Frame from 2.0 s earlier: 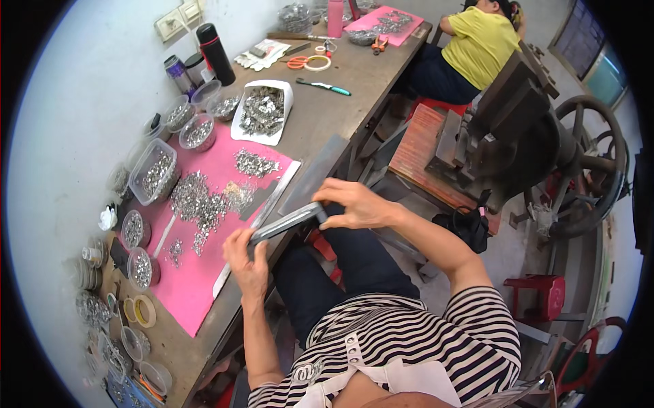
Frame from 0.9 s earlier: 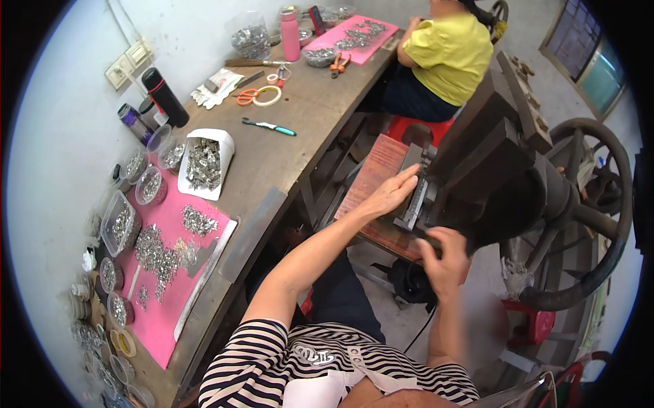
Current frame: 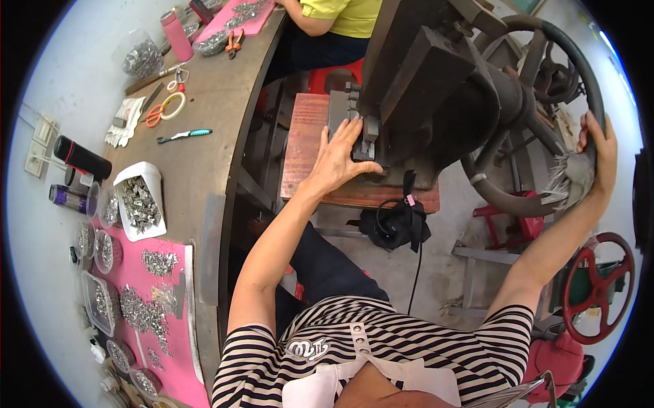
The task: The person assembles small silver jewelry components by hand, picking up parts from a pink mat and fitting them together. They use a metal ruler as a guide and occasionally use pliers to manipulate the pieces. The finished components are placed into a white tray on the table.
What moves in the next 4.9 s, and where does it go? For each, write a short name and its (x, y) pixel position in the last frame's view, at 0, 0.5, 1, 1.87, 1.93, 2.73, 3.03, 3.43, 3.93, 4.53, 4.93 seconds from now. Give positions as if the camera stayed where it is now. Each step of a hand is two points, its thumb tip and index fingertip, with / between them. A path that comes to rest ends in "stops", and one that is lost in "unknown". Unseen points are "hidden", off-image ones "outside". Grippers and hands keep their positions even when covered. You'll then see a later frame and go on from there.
dark metal slotted jig: (365, 146) (361, 144) (365, 141) (367, 136) (366, 138) (208, 310) (202, 321) (201, 317) (202, 328) stops
flat silver metal cover bar: (370, 146) hidden hidden hidden hidden (206, 307) (199, 318) (199, 315) (210, 380) stops
left hand: (381, 174)/(357, 119) (382, 167)/(357, 118) (381, 170)/(358, 120) (362, 146)/(358, 127) (357, 149)/(353, 133) (216, 320)/(201, 318) (209, 331)/(196, 327) (208, 328)/(196, 324) (215, 386)/(207, 380) (206, 347)/(194, 348) (206, 344)/(196, 343)
right hand: (588, 113)/(585, 118) (566, 158)/(572, 162) (547, 173)/(557, 178) unknown

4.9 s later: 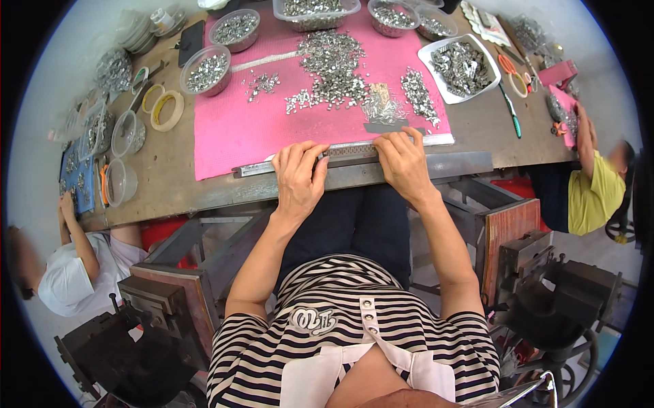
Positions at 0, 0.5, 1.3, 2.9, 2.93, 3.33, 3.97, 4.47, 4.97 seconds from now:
orange and black pliers: (558, 129) (558, 129) (558, 129) (558, 129) (558, 129) (558, 129) (558, 129) (557, 131) (537, 135)
short silver link strip: (353, 152) (355, 149) (333, 148) hidden hidden hidden hidden hidden hidden
left hand: (324, 161)/(325, 147) (327, 161)/(326, 146) (318, 142)/(319, 138) (323, 150)/(321, 149) (324, 149)/(322, 147) (306, 150)/(307, 151) (309, 150)/(307, 147) (298, 166)/(294, 163) (304, 150)/(300, 152)
right hand: (381, 147)/(379, 141) (382, 143)/(382, 140) (352, 156)/(351, 147) outside outside (462, 69)/(462, 63) (540, 129)/(548, 127) (547, 129)/(552, 133) (540, 134)/(541, 139)

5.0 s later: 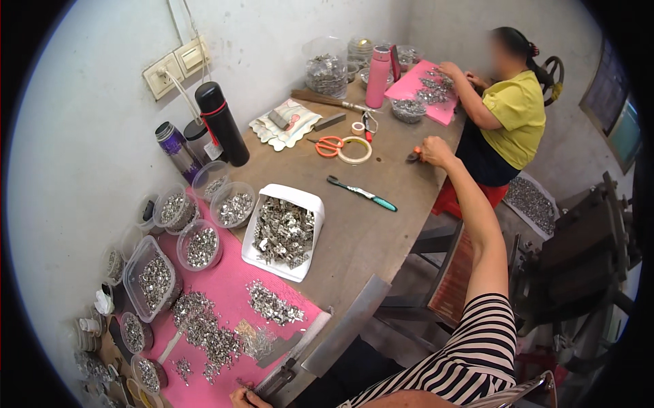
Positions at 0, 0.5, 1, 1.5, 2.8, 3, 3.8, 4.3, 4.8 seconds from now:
orange and black pliers: (417, 155) (415, 172) (422, 233) (249, 393) (254, 386) stops
left hand: (247, 387)/(246, 388) (244, 382)/(244, 379) (241, 373)/(245, 366) (245, 376)/(241, 372) (251, 375)/(247, 373) (251, 374)/(247, 370) (246, 374)/(244, 370) (245, 371)/(243, 364) (247, 371)/(245, 363)
right hand: (419, 148)/(425, 148) (418, 183)/(419, 171) (430, 211)/(416, 201) (291, 354)/(277, 353) (294, 351)/(284, 347) (297, 351)/(286, 348) (300, 351)/(286, 351) (293, 352)/(279, 352) (294, 351)/(281, 350)

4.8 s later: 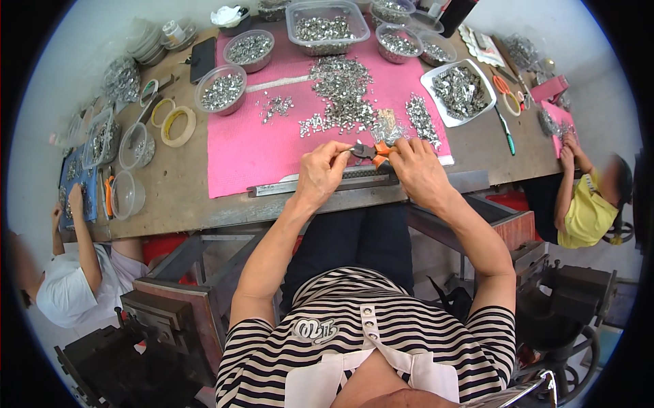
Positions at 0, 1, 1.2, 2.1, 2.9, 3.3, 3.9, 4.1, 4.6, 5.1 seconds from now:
orange and black pliers: (378, 154) (377, 154) (377, 151) (381, 17) (507, 171) (503, 163) stops
short silver link strip: (355, 145) (354, 145) (354, 146) (360, 152) (360, 152) (361, 152) (374, 156) (376, 158) (382, 162) (375, 165)
left hand: (345, 152)/(348, 146) (345, 150)/(348, 148) (345, 151)/(348, 149) (342, 153)/(343, 147) (340, 177)/(341, 170) (334, 177)/(335, 168) (338, 177)/(336, 170) (340, 177)/(337, 169) (345, 179)/(341, 167) (362, 171)/(361, 165)
right hand: (403, 167)/(395, 158) (403, 167)/(394, 157) (406, 162)/(399, 155) (393, 39)/(381, 30) (487, 148)/(494, 138) (383, 156)/(372, 146) (378, 156)/(380, 150) (382, 158)/(381, 152) (382, 163)/(381, 156) (387, 168)/(388, 162)

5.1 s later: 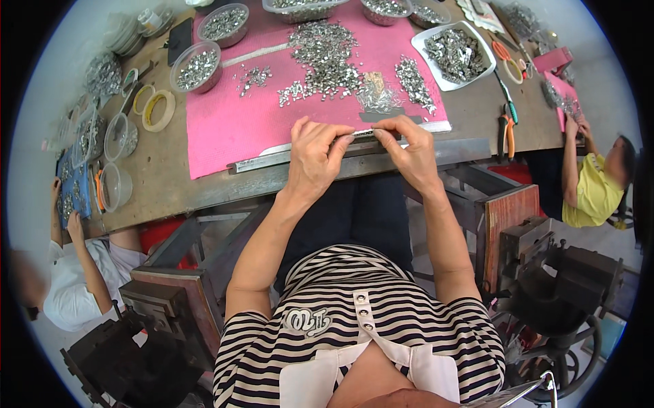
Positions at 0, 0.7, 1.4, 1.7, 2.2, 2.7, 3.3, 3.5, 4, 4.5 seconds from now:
short silver link strip: (363, 133) (362, 139) (341, 141) (335, 142) (329, 144) (337, 143) (341, 142) (341, 142) (350, 140) (349, 139)
left hand: (349, 140)/(348, 133) (348, 143)/(345, 136) (325, 145)/(326, 135) (324, 147)/(324, 137) (322, 147)/(322, 140) (326, 147)/(327, 137) (330, 146)/(328, 138) (333, 146)/(331, 137) (342, 144)/(339, 138) (341, 144)/(338, 137)
right hand: (377, 135)/(378, 129) (376, 137)/(376, 132) (358, 145)/(357, 135) (343, 150)/(342, 136) (333, 151)/(337, 142) (350, 144)/(348, 135) (353, 143)/(352, 135) (355, 143)/(352, 135) stops

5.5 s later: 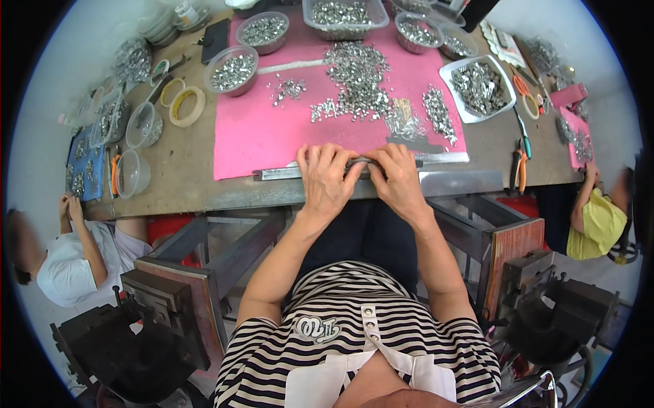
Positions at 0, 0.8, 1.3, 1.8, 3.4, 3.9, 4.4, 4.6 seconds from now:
dark metal slotted jig: (368, 169) (368, 169) (368, 169) (368, 169) (365, 169) (389, 177) (382, 179) (382, 179)
flat silver metal cover bar: (290, 172) (290, 172) (290, 172) (290, 172) (292, 171) (382, 173) stops
left hand: (358, 163)/(353, 155) (354, 161)/(353, 157) (351, 158)/(350, 155) (357, 164)/(358, 158) (281, 177)/(272, 159) (379, 190)/(383, 169) (373, 181)/(377, 166) (371, 182)/(376, 169)
right hand: (373, 165)/(369, 155) (351, 121)/(348, 118) (341, 124)/(343, 120) (367, 166)/(371, 163) (392, 165)/(395, 152) (418, 168)/(426, 149) (418, 187)/(416, 178) (418, 185)/(415, 179)

